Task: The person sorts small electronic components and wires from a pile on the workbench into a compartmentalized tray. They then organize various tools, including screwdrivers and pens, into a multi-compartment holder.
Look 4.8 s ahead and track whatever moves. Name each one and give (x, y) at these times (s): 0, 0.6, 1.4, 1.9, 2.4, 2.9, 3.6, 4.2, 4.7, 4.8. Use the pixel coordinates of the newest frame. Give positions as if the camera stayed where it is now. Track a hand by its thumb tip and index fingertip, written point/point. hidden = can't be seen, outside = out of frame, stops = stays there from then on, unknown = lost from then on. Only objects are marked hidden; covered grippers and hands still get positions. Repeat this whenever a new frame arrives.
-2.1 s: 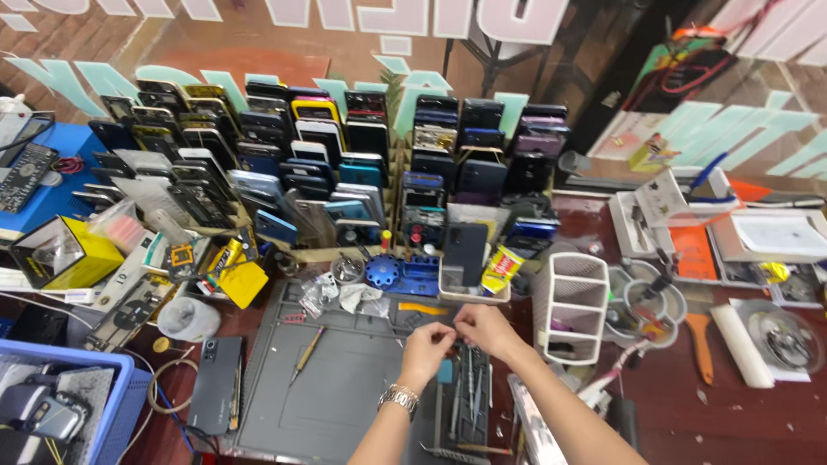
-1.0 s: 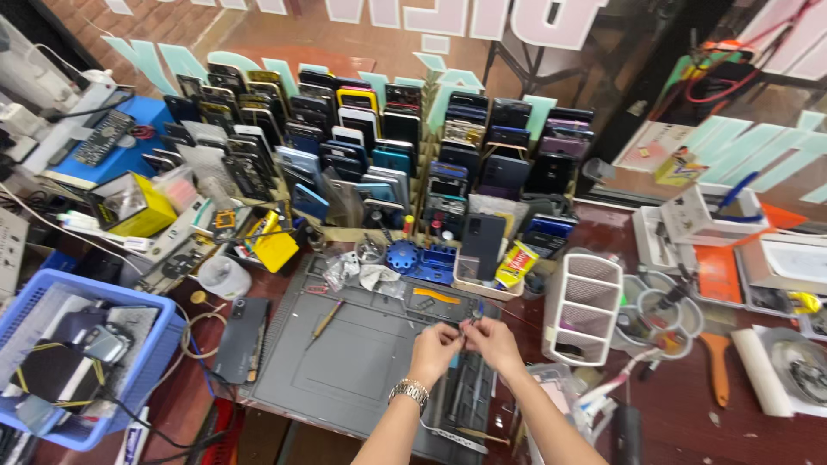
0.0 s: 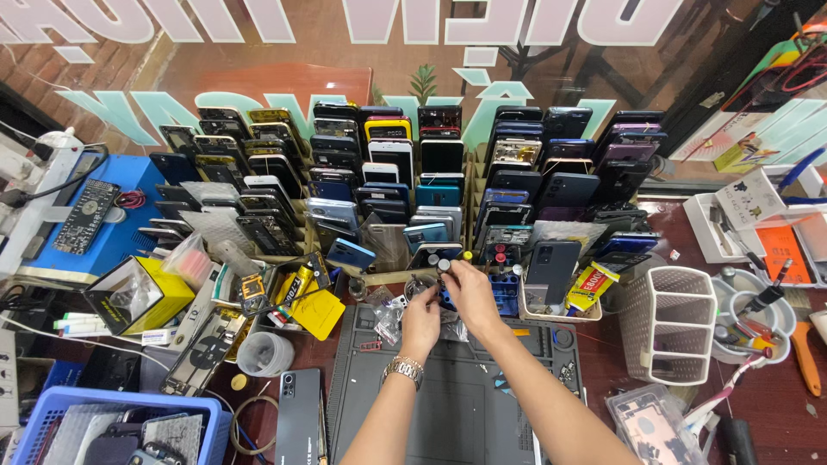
silver-capped precision screwdriver: (565, 414) (565, 414) (554, 354) (479, 285) (438, 284) (435, 275) stops
dark precision screwdriver: (547, 431) (547, 431) (547, 431) (547, 431) (547, 431) (547, 431) (544, 396) (466, 275) (448, 283) (448, 289)
left hand: (434, 301)/(435, 286) (495, 332)/(495, 334) (555, 390)/(552, 375) (438, 309)/(442, 304) (437, 303)/(440, 296) (533, 399)/(529, 392) (523, 379)/(517, 385) (435, 315)/(439, 307) (443, 303)/(447, 292) (445, 304)/(448, 295)
right hand: (445, 275)/(451, 273) (506, 317)/(505, 306) (555, 370)/(560, 350) (472, 290)/(474, 284) (442, 292)/(446, 283) (536, 382)/(536, 373) (552, 404)/(536, 385) (457, 286)/(456, 277) (452, 292)/(455, 287) (455, 298)/(456, 289)

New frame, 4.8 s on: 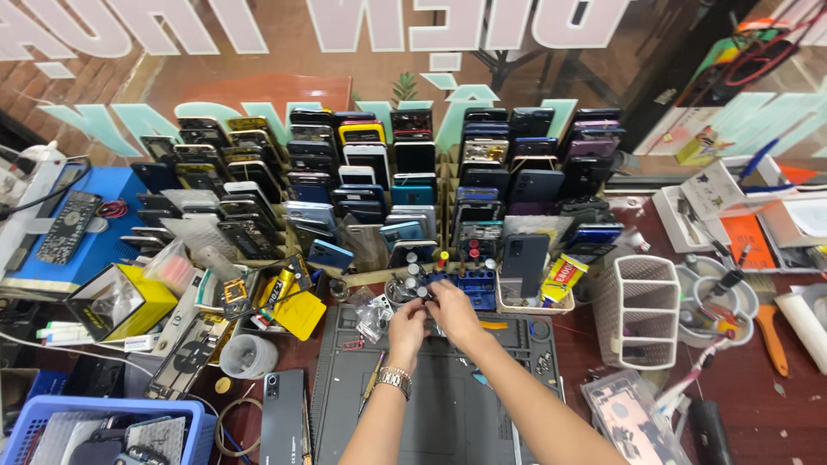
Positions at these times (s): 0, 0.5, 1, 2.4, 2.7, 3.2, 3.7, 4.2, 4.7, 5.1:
thin brass-handled tool: (560, 464) (560, 464) (563, 463) (441, 281) (433, 285) (454, 315) hidden hidden hidden hidden
curved metal tweezers: outside outside outside outside outside outside outside outside outside (523, 452)
left hand: (422, 310)/(425, 300) (495, 387)/(494, 382) (538, 464)/(536, 454) (430, 296)/(431, 287) (432, 290)/(430, 290) (455, 316)/(446, 312) (510, 380)/(505, 368) (509, 410)/(507, 402) (517, 462)/(515, 454) (513, 454)/(510, 442)
right hand: (430, 303)/(431, 294) (511, 367)/(510, 361) (562, 461)/(558, 440) (440, 286)/(437, 281) (437, 294)/(437, 289) (469, 330)/(463, 312) (521, 388)/(515, 375) (539, 414)/(532, 406) outside/(538, 462) outside/(537, 451)

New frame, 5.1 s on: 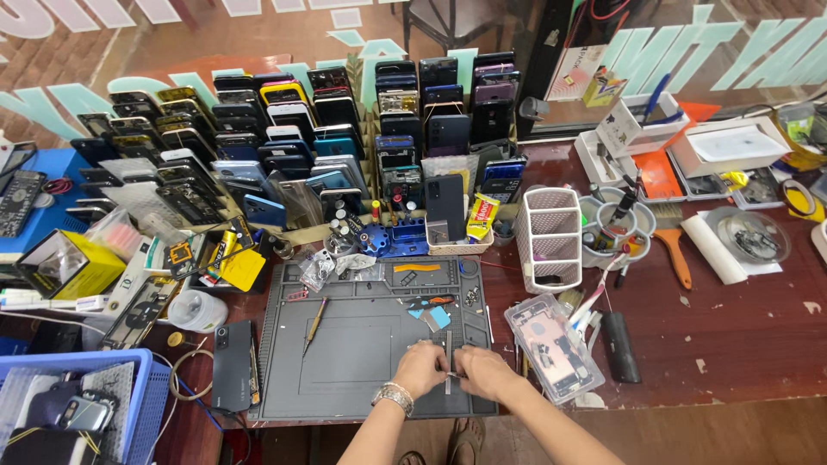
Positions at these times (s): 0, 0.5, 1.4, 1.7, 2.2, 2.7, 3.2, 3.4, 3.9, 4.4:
curved metal tweezers: (455, 375) (508, 290) (654, 233) (655, 224) (648, 203) hidden hidden hidden hidden hidden
black pen-like tool: (622, 276) (622, 276) (622, 276) (622, 276) (622, 276) (634, 260) (657, 258) (698, 215) (646, 198) (631, 199)
left hand: (446, 376)/(443, 366) (498, 298)/(500, 291) (621, 253)/(621, 243) (636, 239)/(636, 237) (620, 212)/(618, 211) (643, 271)/(643, 269) (651, 294)/(649, 286) (660, 235)/(658, 228) (633, 209)/(636, 193) (612, 206)/(607, 188)
right hand: (465, 385)/(465, 370) (512, 286)/(513, 286) (663, 228)/(659, 227) (697, 218)/(696, 216) (654, 221)/(656, 220) (622, 256)/(628, 250) (642, 255)/(655, 238) (686, 209)/(703, 194) (649, 201)/(653, 190) (640, 184)/(640, 179)

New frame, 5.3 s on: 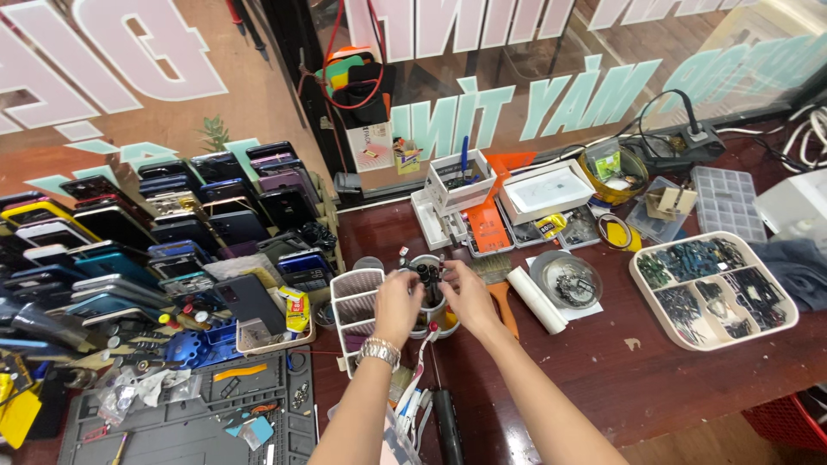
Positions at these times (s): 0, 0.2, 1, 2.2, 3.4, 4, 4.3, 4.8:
red-capped screwdriver: hidden hidden (431, 299) (254, 341) (164, 324) stops
pink and white toothbrush: (419, 364) (419, 364) (419, 364) (419, 364) (419, 364) (424, 351) (427, 345) (422, 284)
left hand: (420, 285)/(415, 277) (419, 284)/(415, 270) (385, 319)/(389, 312) (250, 369)/(252, 363) (216, 357)/(225, 344) (366, 349)/(374, 353) (418, 363)/(416, 353) (397, 315)/(395, 300)
right hand: (442, 284)/(445, 265) (446, 289)/(450, 269) (434, 303)/(434, 291) (277, 335)/(274, 326) (204, 337)/(215, 322) (372, 339)/(375, 346) (423, 359)/(425, 358) (416, 274)/(419, 268)

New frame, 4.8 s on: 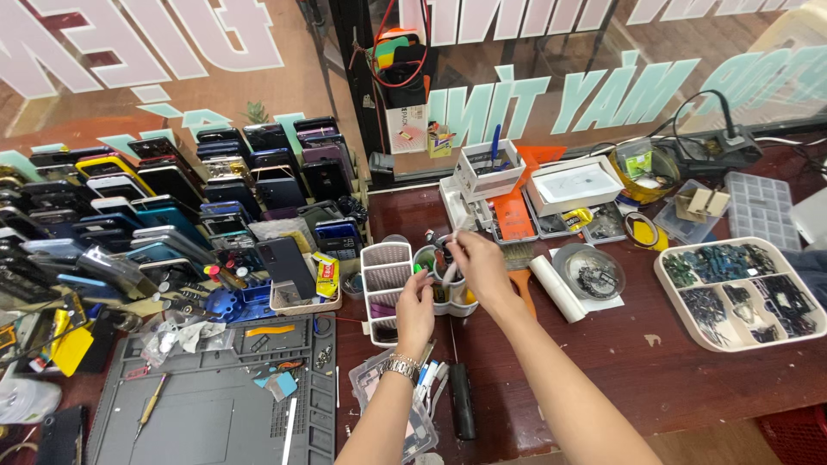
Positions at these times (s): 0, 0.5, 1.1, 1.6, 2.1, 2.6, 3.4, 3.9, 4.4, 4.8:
pink and white toothbrush: (454, 256) (439, 252) (442, 239) stops
white toothbrush: (430, 378) (430, 378) (430, 378) (440, 353) (451, 288) (446, 238) (441, 243) stops
clear plastic case with pink phone housing: (392, 407) (392, 407) (392, 407) (392, 407) (392, 407) (392, 407) (392, 407) (397, 407) (381, 401) (458, 385)
left hand: (426, 286)/(425, 272) (428, 292)/(429, 282) (429, 341)/(429, 337) (436, 361)/(436, 353) (449, 303)/(449, 297) (436, 271)/(436, 259) (421, 294)/(428, 290) (358, 368)/(343, 360) (356, 370)/(361, 367) (416, 366)/(421, 360)
right hand: (450, 245)/(453, 239) (443, 260)/(446, 250) (446, 362)/(445, 347) (450, 343)/(449, 328) (451, 292)/(450, 278) (445, 241)/(449, 238) (433, 298)/(439, 304) (411, 378)/(418, 370) (400, 375)/(401, 373) (477, 356)/(473, 355)

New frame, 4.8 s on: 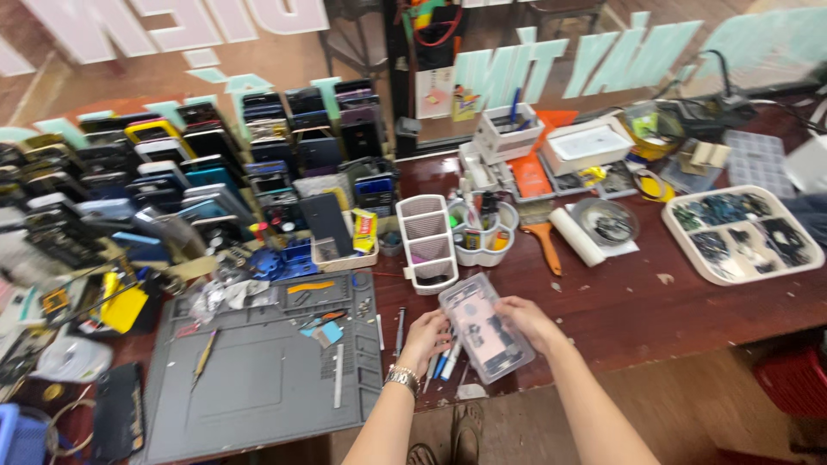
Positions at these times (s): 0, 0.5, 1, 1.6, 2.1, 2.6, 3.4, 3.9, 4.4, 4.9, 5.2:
clear plastic case with pink phone housing: (486, 327) (547, 315) stops
small orange-handled paintbrush: (448, 307) (448, 307) (448, 307) (448, 307) (476, 298) (505, 185) (479, 179) (416, 196) (413, 219) (431, 192) (414, 191)
left hand: (442, 318)/(445, 314) (525, 321)/(524, 311) (447, 312)/(447, 308) (432, 347)/(428, 337) (459, 324)/(452, 316) (478, 244)/(473, 225) (456, 244)/(451, 230) (417, 243)/(404, 226) (421, 233)/(413, 230) (431, 203)/(426, 199) (406, 205)/(403, 202)
right hand: (497, 306)/(493, 307) (563, 305)/(565, 302) (477, 313)/(481, 310) (452, 337)/(454, 336) (463, 310)/(460, 313) (496, 203)/(503, 196) (477, 194)/(483, 185) (418, 212)/(421, 205) (459, 202)/(467, 200) (466, 203)/(472, 191) (465, 204)/(470, 194)

